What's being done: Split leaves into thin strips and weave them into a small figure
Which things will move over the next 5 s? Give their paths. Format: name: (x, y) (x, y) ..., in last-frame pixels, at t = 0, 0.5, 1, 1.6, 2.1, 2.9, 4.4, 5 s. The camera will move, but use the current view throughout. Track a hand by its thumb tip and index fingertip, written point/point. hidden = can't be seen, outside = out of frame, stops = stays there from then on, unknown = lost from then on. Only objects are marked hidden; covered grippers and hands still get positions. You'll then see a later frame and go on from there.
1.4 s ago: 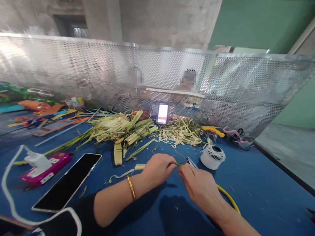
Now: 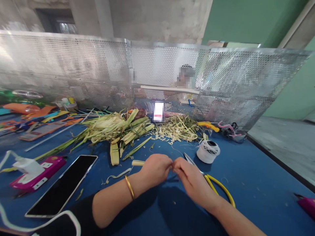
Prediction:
bundle of pale green leaf strips: (139, 163) (173, 152) (138, 170) (175, 155) (183, 180) (157, 176) (164, 181) (165, 184)
left hand: (170, 167)/(171, 172) (171, 155)/(172, 160) (169, 165)/(171, 172) (172, 157)/(173, 162) (176, 178)/(177, 185) (172, 159)/(171, 163) (171, 158)/(175, 159) (172, 159)/(173, 162)
right hand: (177, 168)/(177, 176) (179, 162)/(179, 169) (176, 169)/(175, 176) (176, 165)/(179, 172) (178, 166)/(182, 174) (178, 163)/(180, 170) (173, 169)/(167, 168) (173, 168)/(176, 173)

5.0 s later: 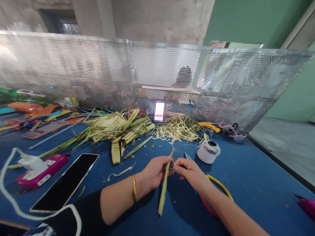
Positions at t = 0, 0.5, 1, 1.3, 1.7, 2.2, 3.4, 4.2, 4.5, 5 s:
bundle of pale green leaf strips: (165, 183) (163, 194) (158, 194) (156, 193) (156, 198) (156, 198) (156, 200) (158, 195) stops
left hand: (172, 158)/(173, 161) (178, 166)/(176, 164) (169, 166)/(171, 171) (168, 166)/(170, 169) (175, 167)/(175, 171) (176, 172)/(175, 177) (176, 170)/(176, 175) (175, 170)/(174, 169) (176, 171)/(174, 170) (171, 169)/(174, 169)
right hand: (173, 167)/(176, 172) (179, 164)/(181, 168) (178, 167)/(173, 164) (178, 171)/(170, 169) (179, 171)/(176, 176) (179, 168)/(175, 164) (174, 173)/(176, 178) (178, 166)/(177, 168) (177, 173)/(171, 163) (177, 173)/(171, 165)

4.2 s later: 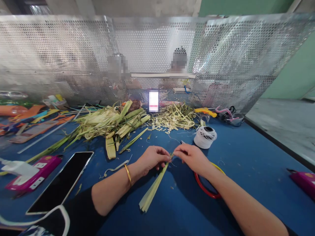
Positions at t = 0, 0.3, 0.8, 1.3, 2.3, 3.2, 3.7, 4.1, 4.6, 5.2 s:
bundle of pale green leaf strips: (156, 185) (155, 186) (156, 187) (154, 178) (152, 176) (152, 173) (153, 176) (155, 183) (155, 188) (155, 188)
left hand: (172, 159)/(170, 159) (172, 161)/(170, 159) (167, 158)/(170, 158) (169, 155)/(166, 158) (167, 154)/(169, 157) (159, 153)/(159, 156) (164, 148)/(163, 152) (167, 152)/(164, 156) (167, 156)/(168, 160) (169, 158)/(168, 159)
right hand: (174, 156)/(173, 157) (173, 161)/(167, 153) (174, 162)/(168, 155) (172, 158)/(167, 156) (173, 155)/(173, 155) (174, 159)/(176, 164) (169, 157)/(172, 162) (171, 159)/(172, 164) (170, 156)/(173, 161) (173, 155)/(168, 153)

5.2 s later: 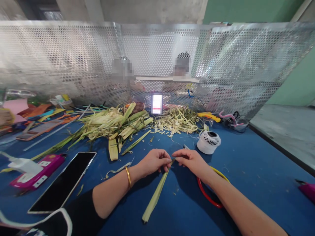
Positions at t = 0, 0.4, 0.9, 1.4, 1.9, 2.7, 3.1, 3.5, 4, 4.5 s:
bundle of pale green leaf strips: (157, 193) (157, 193) (156, 192) (157, 189) (158, 189) (152, 184) (151, 183) (152, 182) (155, 184) (154, 181)
left hand: (172, 162)/(170, 163) (172, 162)/(170, 162) (173, 162)/(170, 162) (171, 161)/(170, 160) (171, 163)/(170, 160) (166, 160)/(171, 160) (167, 160)/(169, 161) (170, 160)/(172, 161) (167, 157)/(169, 160) (168, 157)/(170, 160)
right hand: (175, 159)/(170, 156) (174, 162)/(172, 165) (173, 162)/(173, 166) (173, 163)/(175, 168) (173, 165)/(174, 169) (174, 165)/(168, 155) (174, 164)/(168, 157) (172, 163)/(169, 161) (172, 157)/(172, 161) (174, 156)/(173, 159)

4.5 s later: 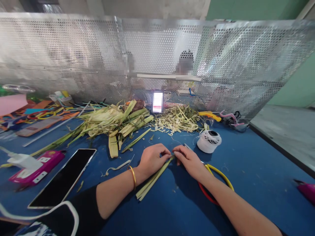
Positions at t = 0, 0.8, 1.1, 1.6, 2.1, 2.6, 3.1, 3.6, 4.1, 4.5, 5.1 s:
bundle of pale green leaf strips: (155, 178) (156, 176) (153, 180) (154, 183) (153, 187) (160, 166) (154, 161) (156, 140) (153, 138) stops
scissors with red and yellow handles: (206, 168) (206, 168) (206, 168) (206, 168) (206, 168) (206, 168) (206, 168) (202, 166) (189, 168) (176, 171) (171, 167)
left hand: (168, 155)/(170, 158) (161, 151)/(162, 154) (165, 149)/(165, 153) (167, 152)/(166, 156) (169, 151)/(168, 155) (176, 154)/(172, 159) (172, 149)/(166, 155) (165, 143)/(157, 148) (161, 139)/(152, 147) (158, 140)/(153, 147) (159, 142)/(156, 148)
right hand: (174, 154)/(173, 157) (177, 160)/(180, 165) (171, 159)/(173, 165) (170, 160)/(174, 167) (168, 158)/(171, 164) (179, 150)/(179, 157) (171, 166)/(171, 169) (212, 178)/(204, 163) (197, 179)/(183, 165) (196, 167)/(171, 181) (177, 160)/(164, 169)

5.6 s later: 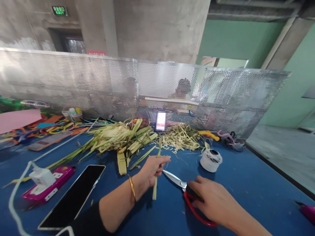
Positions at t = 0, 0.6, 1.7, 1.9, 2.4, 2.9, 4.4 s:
bundle of pale green leaf strips: (157, 169) (161, 174) (186, 156) (184, 155) (177, 154) (184, 157) (182, 164)
left hand: (172, 157)/(167, 162) (165, 154)/(170, 160) (182, 170)/(191, 181) (189, 180)/(191, 181) (183, 174)/(185, 180) (186, 180)/(186, 184) (186, 170)/(186, 183)
right hand: (196, 192)/(191, 189) (180, 146)/(179, 145) (183, 159)/(182, 159) (181, 160)/(180, 160) (187, 156)/(185, 158) (181, 159)/(184, 163) (182, 160)/(184, 165)

